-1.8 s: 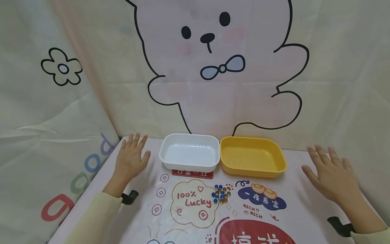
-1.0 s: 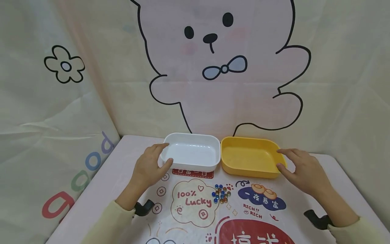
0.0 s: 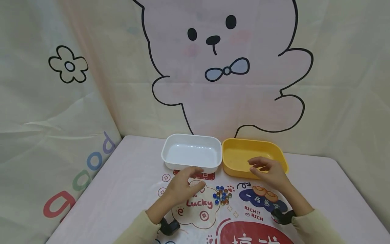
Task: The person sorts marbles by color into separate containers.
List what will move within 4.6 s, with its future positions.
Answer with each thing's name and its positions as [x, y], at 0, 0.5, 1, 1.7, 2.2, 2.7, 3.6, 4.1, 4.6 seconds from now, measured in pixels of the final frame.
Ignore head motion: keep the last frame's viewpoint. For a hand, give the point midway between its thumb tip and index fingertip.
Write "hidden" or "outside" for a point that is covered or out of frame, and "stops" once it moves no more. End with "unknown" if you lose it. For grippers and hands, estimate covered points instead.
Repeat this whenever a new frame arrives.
blue glass marble: [215, 196] [215, 196] [215, 196] [215, 193] [215, 194] [216, 193] [215, 190] [212, 175] [206, 160]
left hand: [207, 177] [216, 187] [219, 195] [219, 196] [219, 197] [219, 198] [218, 192] [214, 177] [209, 161]
right hand: [253, 167] [248, 170] [246, 172] stops

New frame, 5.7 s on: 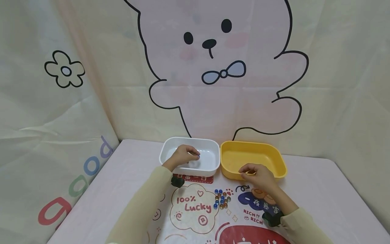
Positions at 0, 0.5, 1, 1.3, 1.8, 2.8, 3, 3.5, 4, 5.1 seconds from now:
blue glass marble: [199, 156] [197, 158] [196, 159] [199, 162] [205, 167] stops
left hand: [202, 158] [200, 159] [199, 161] [201, 158] [202, 154] [211, 169] [213, 175] [220, 190] [220, 191] [220, 194]

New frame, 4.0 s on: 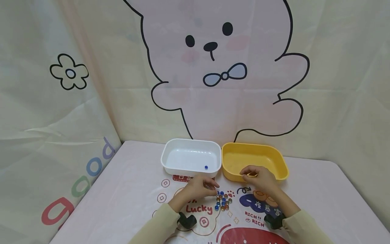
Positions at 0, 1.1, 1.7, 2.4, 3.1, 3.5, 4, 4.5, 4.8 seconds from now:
blue glass marble: [218, 192] [218, 193] [218, 194] [218, 185] [212, 166] [206, 159] [202, 157] stops
left hand: [221, 192] [221, 195] [221, 196] [222, 187] [216, 168] [208, 161] [205, 158] [202, 157] [202, 158]

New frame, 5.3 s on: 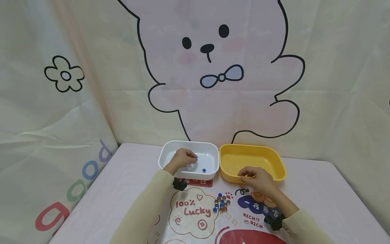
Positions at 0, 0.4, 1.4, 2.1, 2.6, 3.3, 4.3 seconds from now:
left hand: [199, 160] [197, 160] [194, 162] [197, 162] [201, 167] [211, 190] [219, 212]

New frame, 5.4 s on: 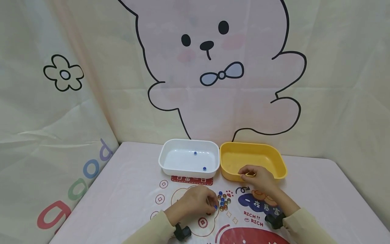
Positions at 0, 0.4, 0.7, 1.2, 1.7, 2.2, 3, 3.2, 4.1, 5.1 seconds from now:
blue glass marble: [216, 207] [214, 198] [210, 185] [198, 165] [193, 158] [190, 159] [187, 161] [187, 161] [191, 155] [191, 155]
left hand: [219, 211] [216, 201] [213, 187] [201, 167] [196, 160] [192, 160] [191, 163] stops

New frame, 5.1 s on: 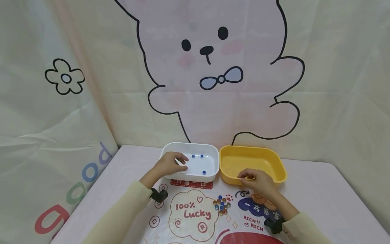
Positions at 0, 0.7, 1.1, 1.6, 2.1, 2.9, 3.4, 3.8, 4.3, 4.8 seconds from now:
teal glass marble: [216, 207] [216, 207] [216, 207] [216, 207] [216, 207] [217, 207] [217, 207] [217, 206] [215, 200] [211, 190]
left hand: [190, 166] [203, 178] [212, 192] [218, 205] [221, 209] [220, 210] [220, 211] [220, 209] [218, 201] [213, 192]

